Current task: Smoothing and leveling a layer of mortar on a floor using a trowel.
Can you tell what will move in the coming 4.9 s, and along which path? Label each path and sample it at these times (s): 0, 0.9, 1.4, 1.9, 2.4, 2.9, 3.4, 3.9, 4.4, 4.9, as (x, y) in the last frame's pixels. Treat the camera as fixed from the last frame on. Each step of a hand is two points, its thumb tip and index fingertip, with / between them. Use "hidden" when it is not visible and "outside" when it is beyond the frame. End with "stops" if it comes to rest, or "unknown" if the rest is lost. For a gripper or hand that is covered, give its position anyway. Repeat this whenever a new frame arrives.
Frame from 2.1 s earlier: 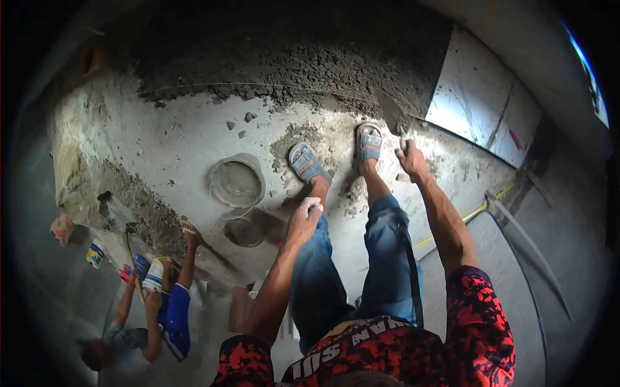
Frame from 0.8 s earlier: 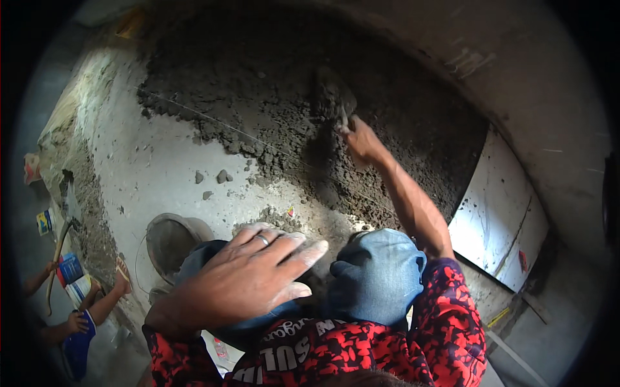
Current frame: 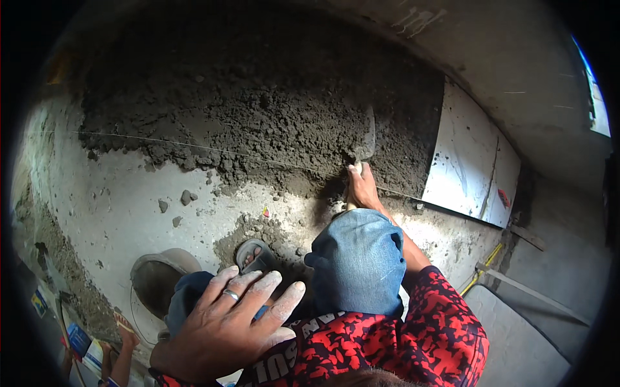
steel trowel with wooden handle: (362, 145) (401, 152) (346, 121) (377, 146) (390, 129) (396, 124) (396, 124) (396, 124) (395, 121) (298, 138)
left hand: (295, 336)/(290, 287) (301, 340)/(295, 288) (291, 339)/(274, 293) (301, 330)/(294, 281) (300, 317)/(298, 266) (305, 322)/(295, 273) (302, 337)/(297, 288) (312, 343)/(315, 295) (313, 345)/(314, 297) (315, 336)/(319, 292)
right hand: (350, 164)/(354, 166) (398, 168)/(398, 169) (347, 147)/(355, 150) (376, 166)/(380, 166) (389, 150)/(391, 152) (371, 117)/(372, 108) (356, 134)/(361, 120) (302, 176)/(302, 156) (391, 153)/(402, 146) (322, 148)/(332, 140)

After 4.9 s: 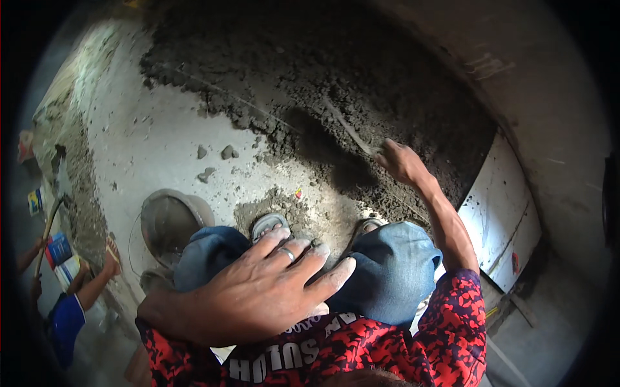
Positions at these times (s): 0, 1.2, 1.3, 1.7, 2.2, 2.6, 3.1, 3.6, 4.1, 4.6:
steel trowel with wooden handle: (356, 137) (386, 113) (351, 126) (398, 133) (425, 155) (432, 162) (415, 174) (415, 173) (438, 189) (421, 188)
left hand: (321, 312)/(345, 267) (304, 326)/(316, 276) (316, 314)/(328, 263) (307, 316)/(314, 267) (302, 325)/(309, 276) (303, 324)/(306, 272) (308, 324)/(306, 271) (306, 321)/(302, 268) (312, 313)/(309, 259) (319, 306)/(316, 255)
right hand: (376, 152)/(387, 149) (409, 127)/(411, 126) (373, 140)/(377, 141) (407, 151)/(414, 151) (429, 171)/(435, 172) (438, 180)/(444, 180) (426, 192)/(432, 192) (429, 189)/(433, 188) (446, 204)/(450, 204) (435, 203)/(441, 205)

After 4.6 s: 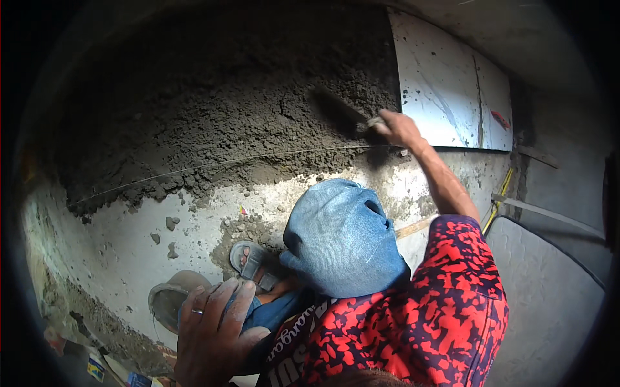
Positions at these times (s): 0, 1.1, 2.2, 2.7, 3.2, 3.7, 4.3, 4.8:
steel trowel with wooden handle: (354, 117) (390, 93) (379, 146) (309, 135) (214, 156) (398, 101) (394, 131) (387, 136)
left hand: (275, 332)/(245, 290) (272, 341)/(247, 296) (280, 327)/(250, 278) (271, 332)/(249, 287) (269, 333)/(249, 288) (271, 332)/(245, 282) stops
right hand: (375, 123)/(384, 121) (396, 123)/(401, 114) (386, 166)/(391, 165) (312, 155)/(312, 166) (229, 171)/(238, 167) (400, 120)/(402, 125) (396, 149)/(397, 152) (388, 150)/(385, 154)

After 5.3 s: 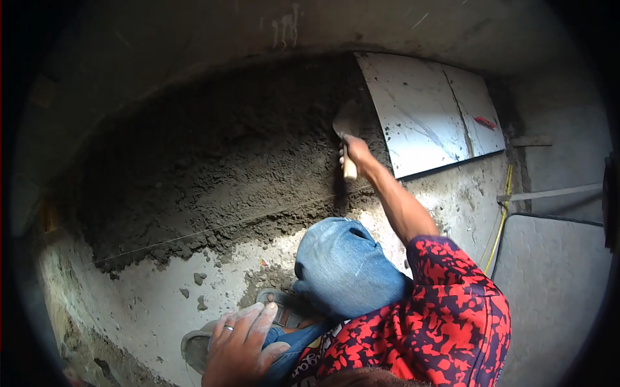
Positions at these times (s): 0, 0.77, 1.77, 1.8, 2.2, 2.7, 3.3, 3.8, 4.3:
steel trowel with wooden handle: (347, 126) (328, 129) (361, 81) (363, 81) (357, 90) (355, 88) (338, 118) (358, 81) (373, 134)
left hand: (290, 350)/(271, 312) (283, 342)/(265, 305) (271, 329)/(250, 294) (271, 329)/(250, 293) (276, 320)/(256, 284) (276, 318)/(255, 284) (277, 323)/(257, 288) (281, 322)/(260, 286) (273, 332)/(252, 291)
right hand: (345, 132)/(340, 142) (333, 141)/(331, 151) (371, 86)/(368, 93) (372, 87)/(369, 95) (369, 91)/(367, 101) (362, 92)/(362, 103) (352, 122)/(353, 135) (357, 91)/(359, 89) (375, 147)/(374, 154)

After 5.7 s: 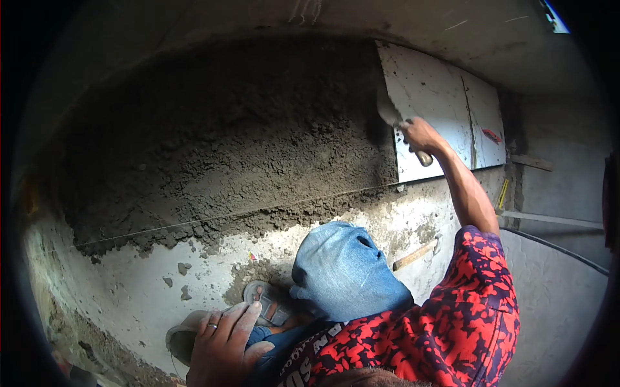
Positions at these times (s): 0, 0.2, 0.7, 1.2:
steel trowel with wooden handle: (390, 112) (377, 72) (389, 140) (372, 68)
left hand: (274, 346)/(251, 308) (275, 343)/(252, 304) (273, 341)/(248, 299) (199, 235)/(186, 206)
right hand: (403, 122)/(402, 130) (380, 89)/(385, 88) (400, 151)/(398, 159) (367, 82)/(368, 81)

